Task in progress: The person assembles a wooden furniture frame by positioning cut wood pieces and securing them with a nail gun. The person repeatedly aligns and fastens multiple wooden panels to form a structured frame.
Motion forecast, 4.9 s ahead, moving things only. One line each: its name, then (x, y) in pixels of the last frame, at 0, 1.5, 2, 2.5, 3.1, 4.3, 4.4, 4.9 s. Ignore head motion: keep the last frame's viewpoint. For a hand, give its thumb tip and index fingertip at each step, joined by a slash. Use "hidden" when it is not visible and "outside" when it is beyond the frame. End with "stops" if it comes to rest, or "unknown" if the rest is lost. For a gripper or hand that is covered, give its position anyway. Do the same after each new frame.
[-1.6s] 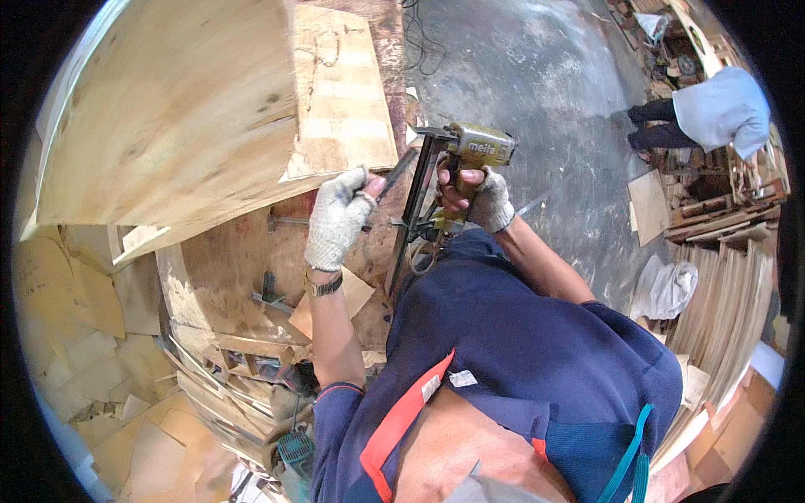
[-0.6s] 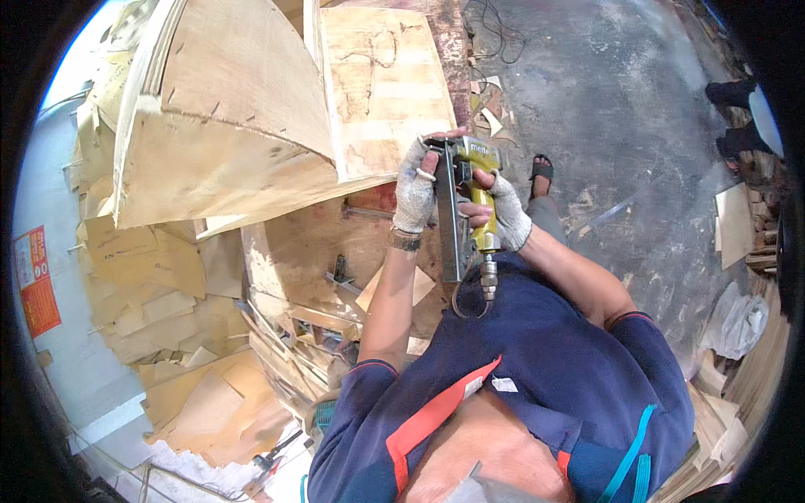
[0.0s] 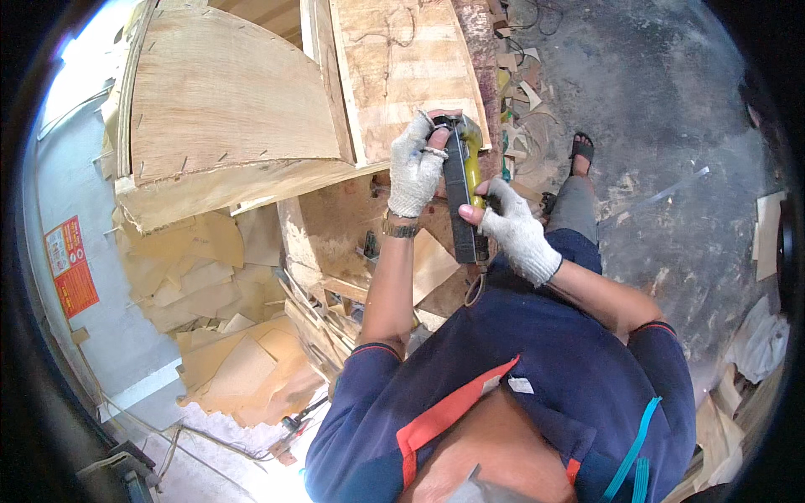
yellow pneumatic staple gun: (465, 176) (389, 165) (402, 160) (413, 157) (421, 124) (393, 151) (397, 150) (408, 168)
left hand: (446, 128)/(455, 116) (356, 184)/(398, 169) (358, 182)/(402, 173) (352, 173)/(396, 167) (327, 144)/(278, 165) (310, 211)/(273, 240) (309, 227)/(281, 256) (304, 244)/(285, 265)
right hand: (458, 212)/(472, 207) (368, 177)/(365, 177) (381, 169)/(381, 177) (398, 158)/(392, 171) (403, 117)/(399, 139) (381, 155)/(381, 173) (382, 157)/(383, 176) (391, 175)/(394, 193)

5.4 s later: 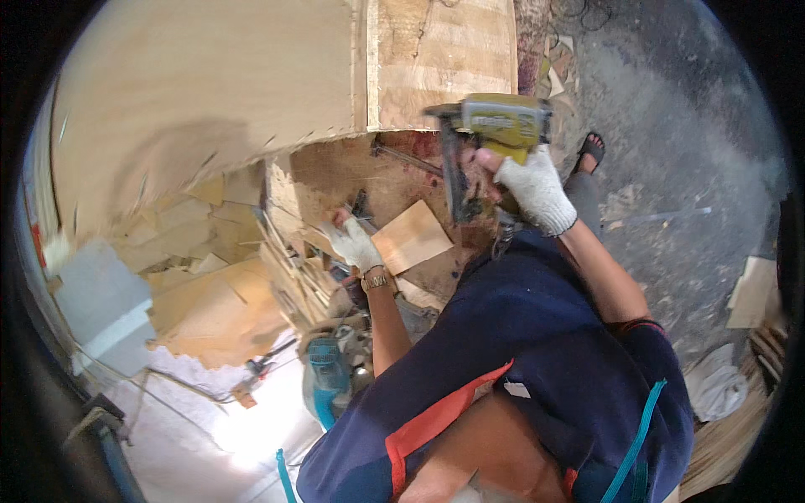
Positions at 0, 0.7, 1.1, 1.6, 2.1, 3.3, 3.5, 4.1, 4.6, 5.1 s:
yellow pneumatic staple gun: (493, 148) (626, 85) (678, 22) outside outside outside stops
small plywood panel: (410, 236) (410, 236) (410, 236) (410, 236) (394, 203) hidden hidden hidden hidden hidden
left hand: (345, 212)/(324, 210) (421, 237)/(437, 247) (410, 226)/(415, 244) (438, 228)/(447, 236) (439, 204)/(446, 206) outside/(509, 2) outside outside outside outside
right hand: (478, 154)/(473, 152) (613, 77)/(609, 80) (664, 16)/(661, 17) outside outside unknown

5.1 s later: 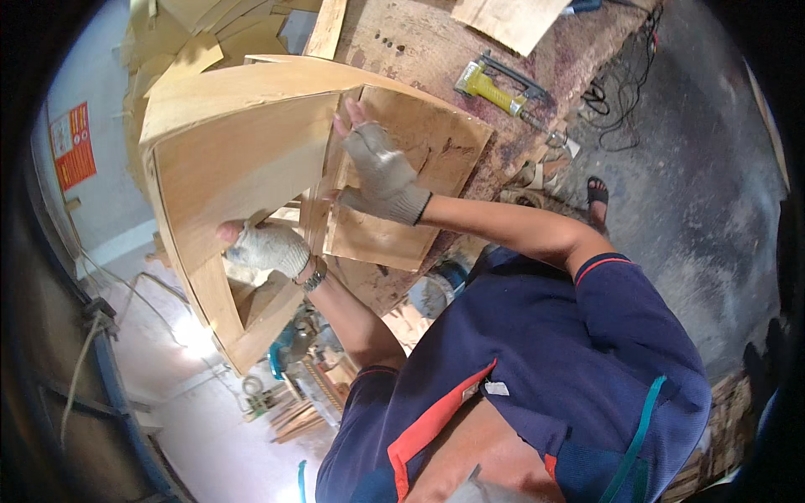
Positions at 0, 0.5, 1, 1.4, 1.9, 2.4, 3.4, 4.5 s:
small plywood panel: (245, 176) (213, 180) (203, 171) (205, 164) (209, 160) (228, 161) (237, 169) (251, 148)
left hand: (221, 220)/(237, 215) (203, 233)/(195, 220) (202, 231)/(200, 211) (221, 219)/(196, 216) (220, 215)/(199, 222) (216, 225)/(212, 217) (221, 225)/(218, 226) (222, 216)/(232, 205)
right hand: (327, 199)/(336, 122) (313, 186)/(315, 111) (311, 186)/(315, 104) (309, 184)/(314, 101) (311, 184)/(318, 101) (315, 182)/(319, 101) (322, 183)/(322, 104) (325, 173)/(330, 96)

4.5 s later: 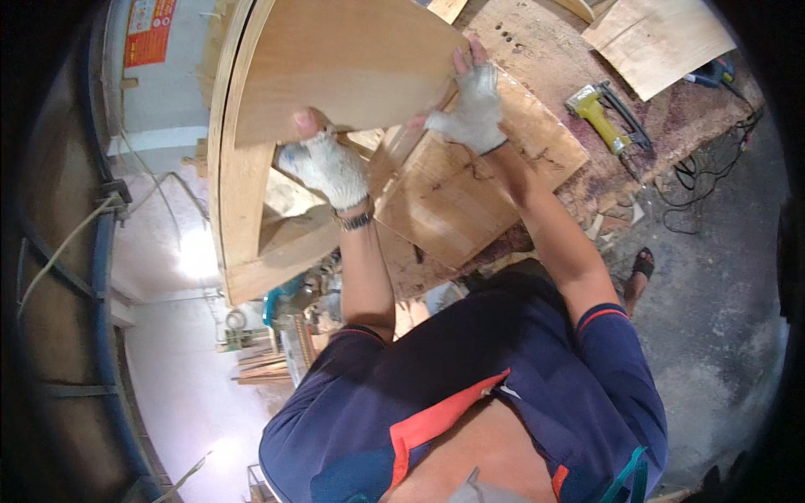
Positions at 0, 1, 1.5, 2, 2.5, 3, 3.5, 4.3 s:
yellow pneumatic staple gun: (604, 118) (602, 116) (617, 90) outside outside (497, 44) (500, 65) (492, 105)
small plywood panel: (346, 69) (328, 78) (318, 78) (327, 77) (329, 78) (297, 100) (315, 94) (336, 51)
left hand: (293, 111)/(306, 111) (363, 85)/(342, 87) (367, 87)/(360, 100) (375, 85)/(350, 83) (383, 87)/(343, 81) (375, 84)/(344, 76) (393, 79)/(355, 75) (420, 90)/(389, 72)
right hand: (414, 126)/(459, 47) (606, 136)/(611, 114) (592, 105)/(599, 87) (538, 30)/outside (472, 53)/(473, 0) (480, 101)/(458, 46) (466, 122)/(463, 76) (447, 178)/(464, 115)

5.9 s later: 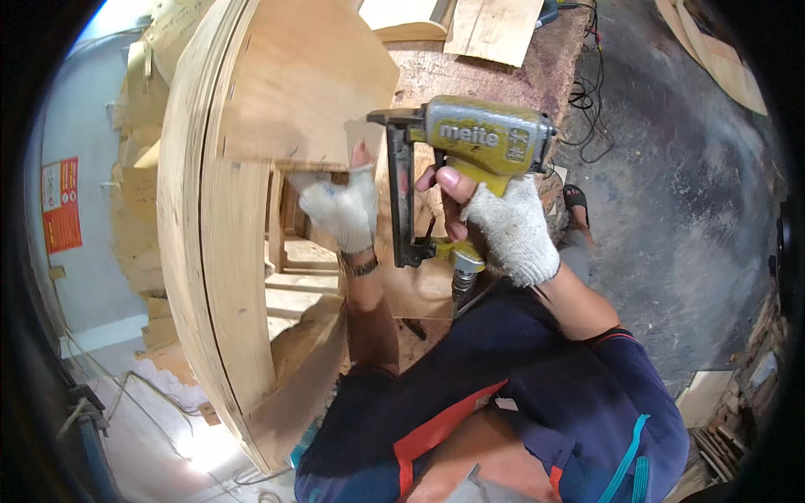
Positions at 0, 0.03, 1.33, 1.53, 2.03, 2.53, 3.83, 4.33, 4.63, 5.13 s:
yellow pneumatic staple gun: (465, 163) (472, 150) (434, 64) (465, 70) (435, 97) (448, 95) (466, 116) (448, 114) (447, 115) (439, 129)
left hand: (358, 140)/(297, 139) (357, 141)/(294, 140) (324, 206)/(305, 196) (327, 221)/(303, 214) (327, 220)/(302, 218) (327, 230)/(297, 235) (320, 215)/(276, 228) (328, 165)/(302, 166) (336, 148)/(320, 156) (341, 138)/(306, 150)
right hand: (435, 166)/(430, 174) (443, 156)/(436, 164) (388, 97)/(398, 74) (427, 77)/(425, 88) (404, 110)/(416, 107) (420, 107)/(409, 108) (448, 115)/(437, 134) (434, 113)/(425, 121) (433, 110)/(423, 120) (430, 130)/(419, 134)

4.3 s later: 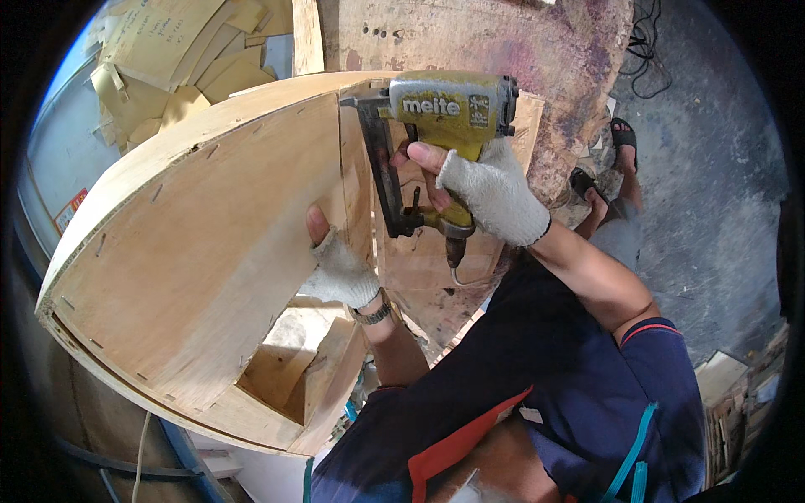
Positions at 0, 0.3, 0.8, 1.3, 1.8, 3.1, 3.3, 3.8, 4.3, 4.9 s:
yellow pneumatic staple gun: (435, 138) (434, 138) (427, 155) (431, 193) (431, 213) (414, 242) (438, 237) (458, 210) (424, 164) (459, 152)
left hand: (306, 209)/(280, 215) (304, 202)/(293, 206) (304, 195)/(274, 208) (316, 194)/(276, 201) (288, 218)/(271, 216) (251, 298)/(247, 229) (254, 300)/(247, 227) (274, 259)/(259, 227) (321, 205)/(267, 208) (323, 213)/(295, 202)
right hand: (410, 153)/(407, 144) (409, 145)/(403, 143) (411, 166)/(402, 161) (412, 208)/(403, 201) (412, 238)/(406, 219) (397, 265)/(393, 250) (414, 253)/(406, 233) (434, 215)/(434, 203) (401, 165)/(398, 153) (441, 138)/(432, 131)

